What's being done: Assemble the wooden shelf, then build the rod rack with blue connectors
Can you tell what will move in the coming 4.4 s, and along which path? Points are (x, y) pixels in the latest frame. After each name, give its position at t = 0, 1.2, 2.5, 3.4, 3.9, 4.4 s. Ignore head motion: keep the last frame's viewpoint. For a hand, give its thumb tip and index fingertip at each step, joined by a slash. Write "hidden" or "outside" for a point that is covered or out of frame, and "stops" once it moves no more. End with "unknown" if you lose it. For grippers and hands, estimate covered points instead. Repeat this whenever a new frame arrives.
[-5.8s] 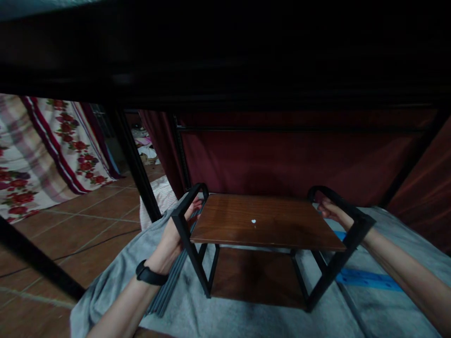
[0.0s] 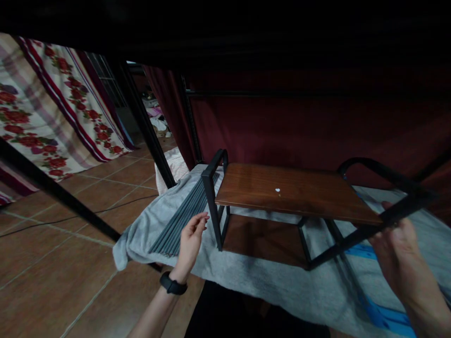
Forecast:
wooden shelf with black metal frame: hidden (253, 198) (277, 200) (287, 200) (294, 200) (291, 200)
left hand: (205, 222)/(207, 216) (223, 246)/(219, 251) (220, 244)/(217, 250) (222, 245)/(223, 247) (218, 248)/(221, 247) (220, 248)/(221, 251)

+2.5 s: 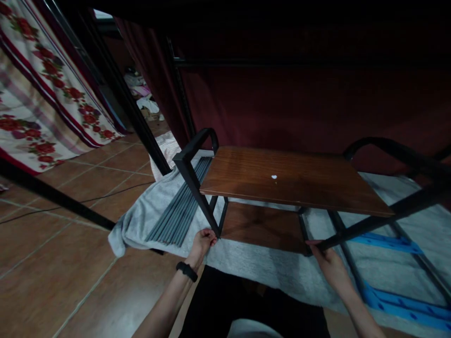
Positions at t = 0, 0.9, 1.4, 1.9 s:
wooden shelf with black metal frame: (279, 187) (289, 187) (297, 187) (294, 187)

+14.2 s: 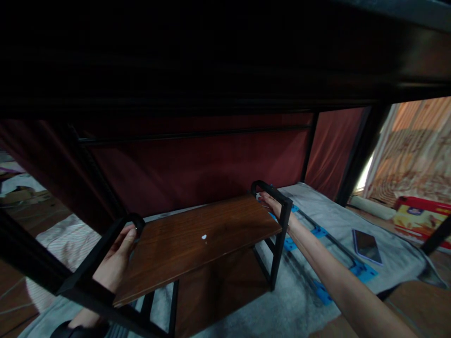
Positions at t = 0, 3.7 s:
right hand: (263, 196)/(261, 196) (284, 217)/(288, 229)

